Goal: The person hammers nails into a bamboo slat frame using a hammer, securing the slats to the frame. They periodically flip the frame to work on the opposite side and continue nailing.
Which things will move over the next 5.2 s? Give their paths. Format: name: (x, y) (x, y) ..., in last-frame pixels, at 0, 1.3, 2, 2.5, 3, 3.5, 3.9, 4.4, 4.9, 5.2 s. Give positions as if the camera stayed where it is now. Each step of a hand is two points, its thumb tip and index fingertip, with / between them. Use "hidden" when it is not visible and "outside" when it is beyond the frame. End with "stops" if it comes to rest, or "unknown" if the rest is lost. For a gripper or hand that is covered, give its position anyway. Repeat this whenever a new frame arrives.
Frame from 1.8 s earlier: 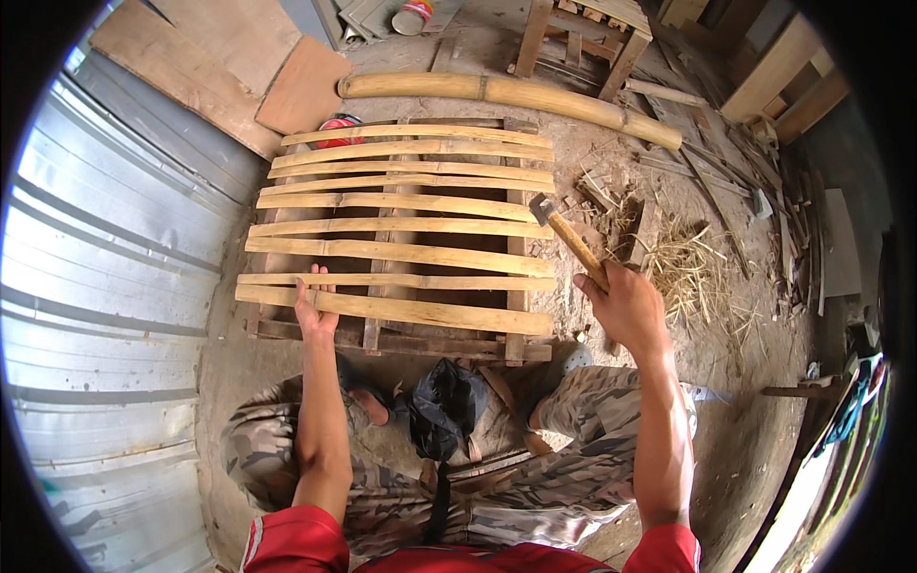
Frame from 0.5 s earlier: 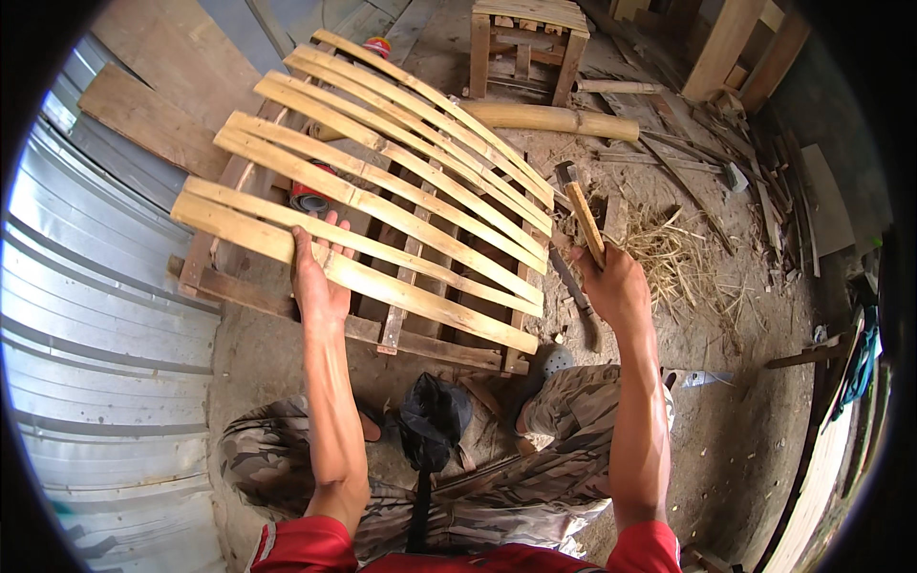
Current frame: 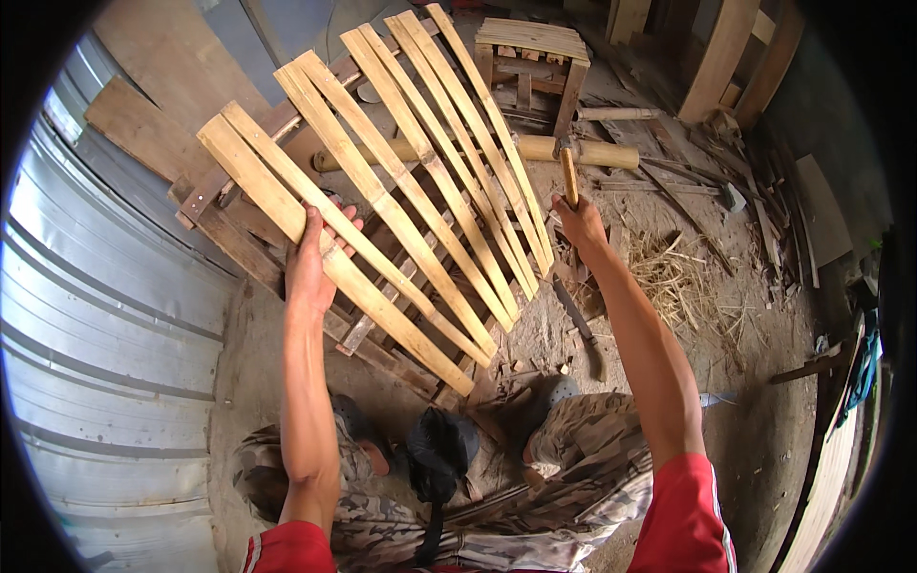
bamboo slat frame: (408, 215) (426, 248) (424, 251) (423, 246) (408, 274) (413, 279) stops
wooden-handled hammer: (570, 178) (569, 250) (548, 249) (558, 261) (542, 305) (552, 309) (533, 305) (504, 365) (505, 372) (493, 369)
left hand: (310, 205)/(334, 202) (341, 163)/(333, 191) (346, 190)/(337, 204) (323, 293)/(295, 296) (301, 325)/(289, 338) (296, 327)/(286, 334) (298, 373)/(290, 374) (395, 408)/(412, 410) (392, 414)/(410, 410) (409, 436)/(422, 443)
right hand: (552, 196)/(562, 207) (553, 240)/(550, 255) (531, 243)/(536, 260) (541, 267)/(547, 281) (524, 305)/(529, 323) (532, 311)/(545, 326) (513, 324)/(529, 332) (498, 393)/(517, 393) (502, 396)/(517, 392) (494, 395)/(507, 387)

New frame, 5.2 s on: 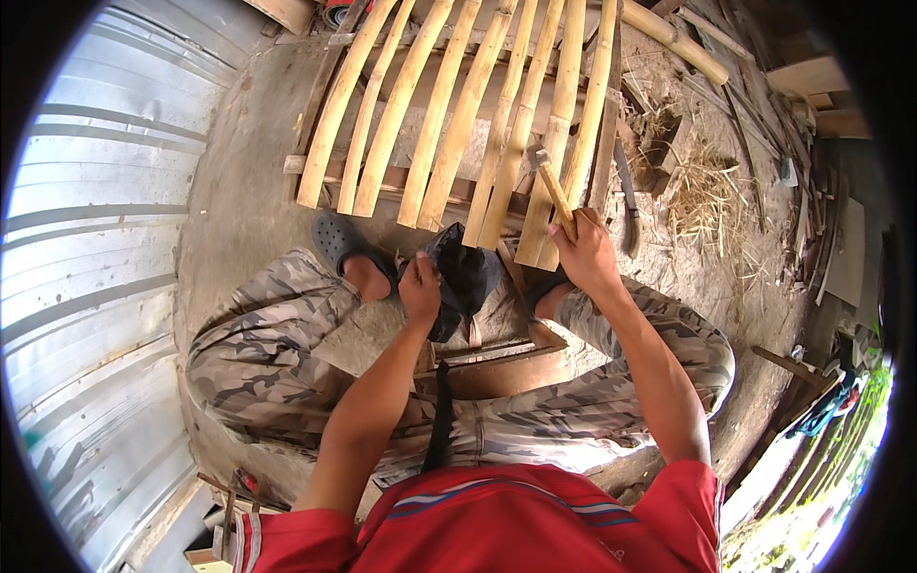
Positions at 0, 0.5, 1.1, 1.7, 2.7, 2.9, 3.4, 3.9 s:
wooden-handled hammer: (557, 199) (558, 211) (622, 200) (593, 195) (609, 227) (612, 221) (610, 226) (588, 226)
small metal nail: hidden hidden hidden hidden (543, 203) (561, 230) (557, 242) (551, 217)
left hand: (424, 254)/(435, 266) (458, 278)/(454, 275) (458, 276)/(449, 271) (437, 301)/(433, 297) (547, 200)/(547, 196) (556, 218)/(556, 216) (556, 241)/(551, 236) (550, 219)/(553, 212)
right hand: (552, 229)/(566, 225) (556, 240)/(568, 224) (601, 211)/(593, 215) (568, 216)/(574, 222) (565, 235)/(580, 246) (570, 228)/(582, 237) (566, 241)/(579, 245) (547, 248)/(569, 252)

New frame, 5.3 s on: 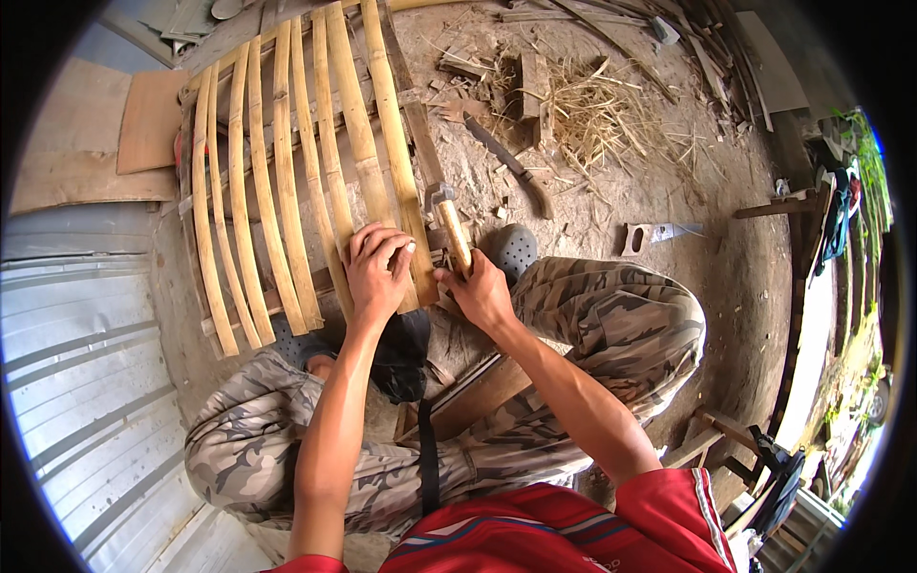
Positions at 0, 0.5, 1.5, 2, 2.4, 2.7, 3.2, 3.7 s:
wooden-handled hammer: (456, 238) (466, 271) (465, 269) (468, 271) (467, 271) (469, 267) (465, 268) (479, 255)
small metal nail: (411, 248) (425, 243) (427, 236) (428, 236) (427, 238) (428, 237) (424, 238) hidden
right hand: (435, 270)/(466, 272) (460, 300)/(479, 298) (459, 297)/(475, 287) (461, 300)/(477, 291) (461, 299)/(480, 295) (461, 298)/(479, 290) (463, 298)/(479, 294) (468, 289)/(489, 287)

